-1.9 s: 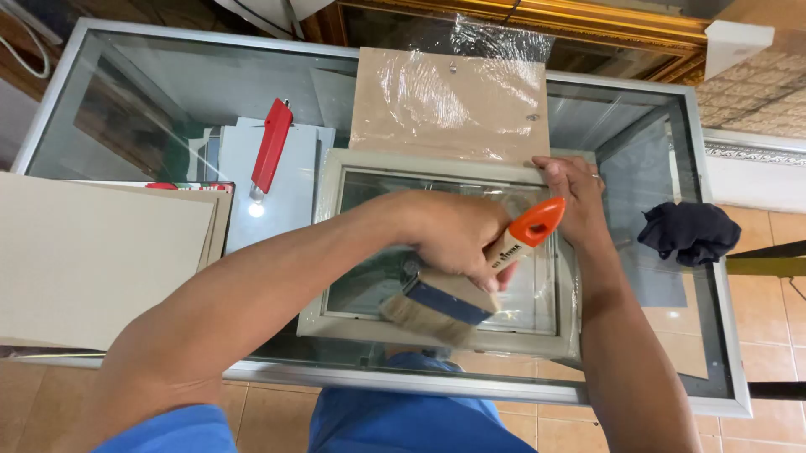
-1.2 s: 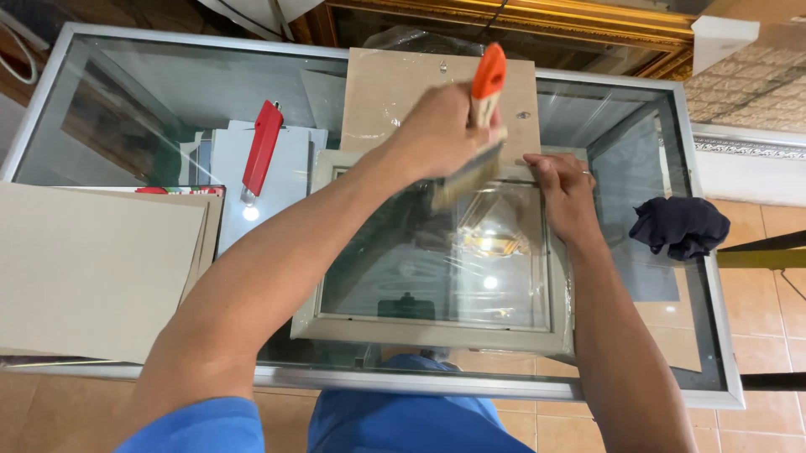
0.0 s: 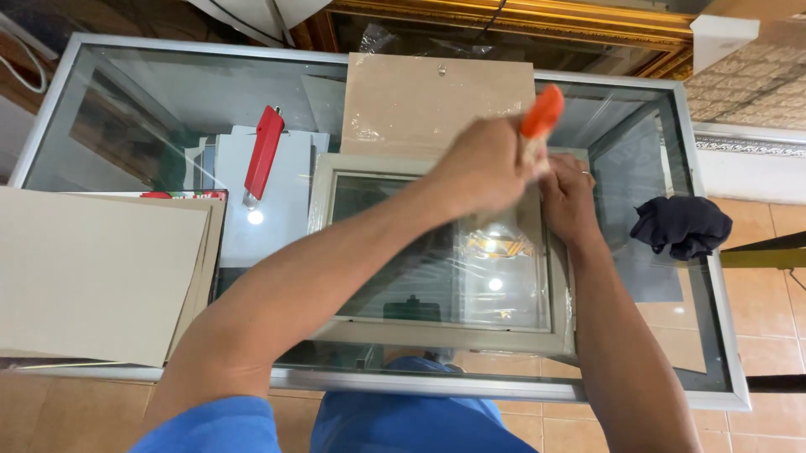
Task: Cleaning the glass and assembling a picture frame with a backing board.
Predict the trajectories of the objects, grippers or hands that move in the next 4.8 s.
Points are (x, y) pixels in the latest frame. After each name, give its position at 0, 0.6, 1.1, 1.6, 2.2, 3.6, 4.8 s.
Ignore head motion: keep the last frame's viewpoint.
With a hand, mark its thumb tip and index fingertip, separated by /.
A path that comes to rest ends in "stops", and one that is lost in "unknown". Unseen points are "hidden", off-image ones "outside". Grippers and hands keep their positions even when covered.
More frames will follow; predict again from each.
paintbrush with orange-tipped handle: (529, 157) (532, 150) (541, 153) (503, 154) (469, 267) (443, 140) (402, 235)
left hand: (536, 179)/(536, 160) (544, 150)/(552, 141) (549, 164)/(547, 160) (508, 166)/(503, 162) (478, 271)/(497, 260) (447, 152)/(449, 151) (413, 231)/(420, 229)
right hand: (538, 164)/(527, 172) (563, 162)/(550, 166) (578, 160)/(544, 149) (577, 159)/(539, 148) (571, 157)/(543, 151) (566, 160)/(537, 153) (563, 159)/(541, 154)

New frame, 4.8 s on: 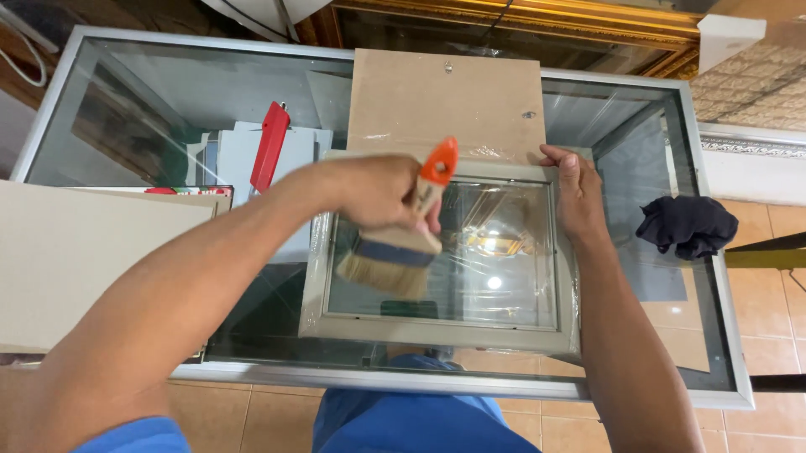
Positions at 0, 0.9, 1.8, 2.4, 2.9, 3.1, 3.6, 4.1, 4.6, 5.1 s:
paintbrush with orange-tipped handle: (405, 233) (399, 206) (418, 110) (363, 97) (428, 100) (463, 271) (463, 265) (456, 236) (501, 268) (510, 260)
left hand: (417, 229)/(424, 226) (411, 212)/(416, 205) (420, 116)/(424, 112) (374, 99)/(368, 97) (426, 108)/(433, 100) (476, 281)/(484, 278) (481, 273)/(487, 269) (470, 238)/(476, 234) (519, 286)/(519, 271) (524, 273)/(529, 263)

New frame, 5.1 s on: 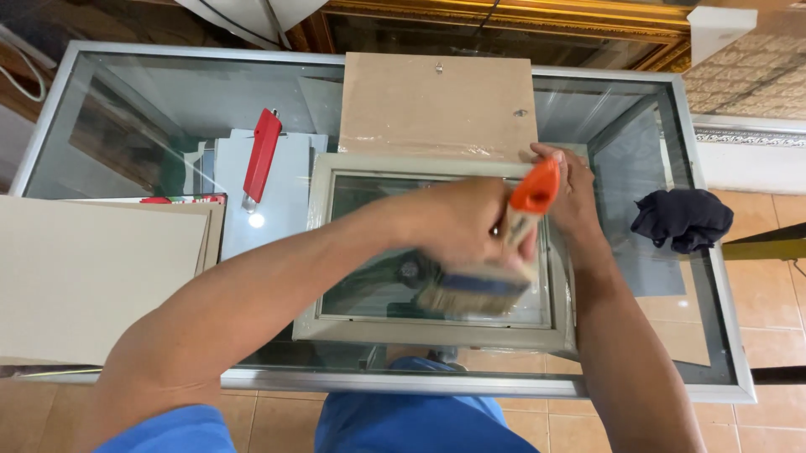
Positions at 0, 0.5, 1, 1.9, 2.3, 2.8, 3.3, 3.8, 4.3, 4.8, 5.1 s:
paintbrush with orange-tipped handle: (499, 257) (527, 262) (537, 256) (549, 143) (513, 189) (533, 226) (583, 361) (406, 298) (525, 262) (613, 224) (410, 219)
left hand: (513, 270)/(518, 259) (537, 275)/(544, 271) (549, 268)/(553, 258) (554, 163)/(556, 150) (502, 179)/(482, 133) (334, 166)/(329, 160) (333, 171)/(330, 157) (335, 169)/(333, 162) (327, 168)/(332, 158) stops
right hand: (560, 152)/(530, 143) (553, 155)/(530, 148) (544, 162)/(529, 145) (606, 139)/(551, 133) (527, 205)/(529, 190) (532, 239)/(507, 207) (549, 384)/(547, 321) (400, 306)/(388, 275) (510, 265)/(509, 231) (612, 223)/(608, 194) (397, 226)/(395, 194)

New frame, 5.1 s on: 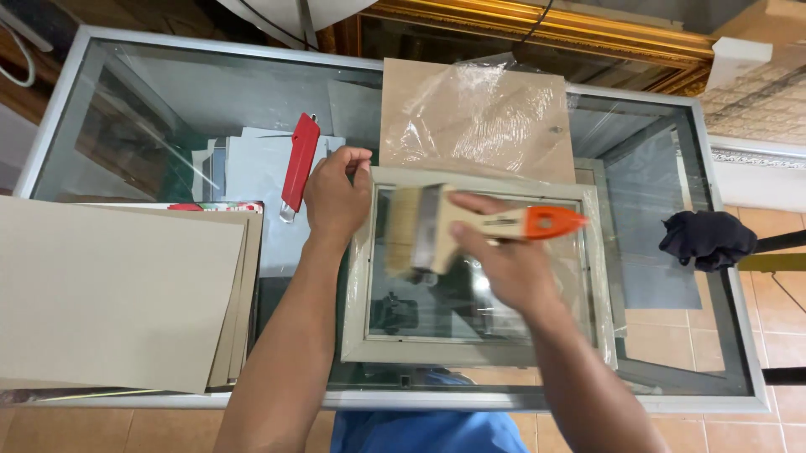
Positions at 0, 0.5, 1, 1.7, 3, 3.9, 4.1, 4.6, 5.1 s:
paintbrush with orange-tipped handle: (463, 226) (646, 231) (567, 261) (583, 305) (493, 240) (462, 333) (613, 235) (441, 215) (598, 239)
right hand: (452, 234)/(447, 201) (647, 234)/(641, 215) (561, 265)/(549, 237) (575, 311)/(556, 282) (488, 259)/(466, 226) (468, 359)/(441, 345) (619, 224)/(614, 207) (435, 208)/(437, 189) (600, 234)/(591, 220)

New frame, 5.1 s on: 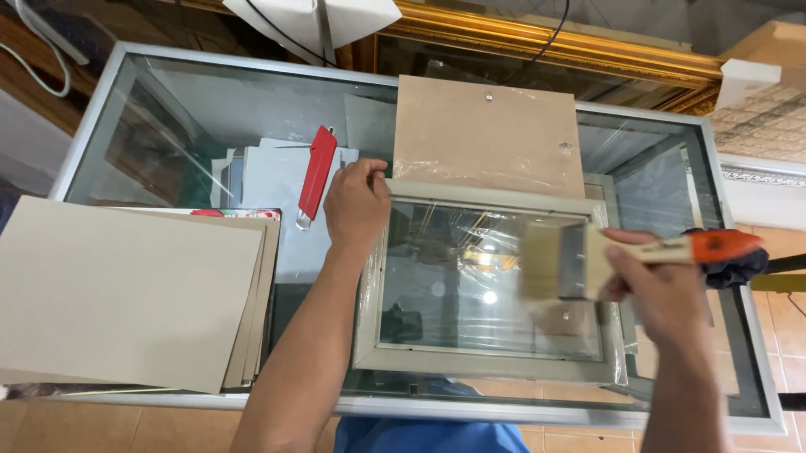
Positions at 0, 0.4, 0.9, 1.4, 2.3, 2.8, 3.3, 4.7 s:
paintbrush with orange-tipped handle: (615, 257) (531, 253) (489, 267) (667, 321) (670, 213) (624, 360) (571, 333) (673, 172)
left hand: (376, 178)/(381, 171) (377, 180)/(384, 171) (378, 177)/(385, 170) (374, 178)/(382, 169) (409, 191)/(395, 179) (410, 194)/(392, 184) (410, 193)/(387, 181) (376, 187)/(384, 171)
right hand: (616, 251)/(607, 237) (529, 251)/(529, 229) (475, 274)/(476, 245) (678, 314)/(671, 297) (674, 206)/(666, 198) (643, 373)/(605, 363) (577, 354)/(553, 344) (680, 151)/(684, 149)

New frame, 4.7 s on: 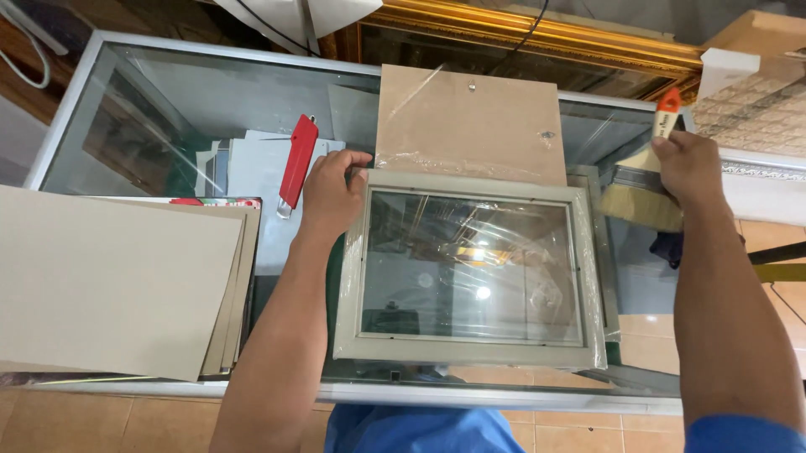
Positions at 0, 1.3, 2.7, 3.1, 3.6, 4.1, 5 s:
paintbrush with orange-tipped handle: (652, 164) (635, 164) stops
dark navy cloth: (667, 247) (407, 225) (528, 228) (547, 231) (394, 214) (522, 296) (459, 247)
left hand: (359, 178)/(367, 163) (367, 174)/(370, 170) (453, 246)/(492, 219) (427, 130)/(434, 82) (391, 169)/(377, 163) stops
right hand: (659, 143)/(663, 141) (405, 256)/(425, 222) (531, 242)/(553, 222) (533, 241)/(550, 221) (386, 227)/(393, 200) (543, 334)/(534, 309) (474, 262)/(494, 246)

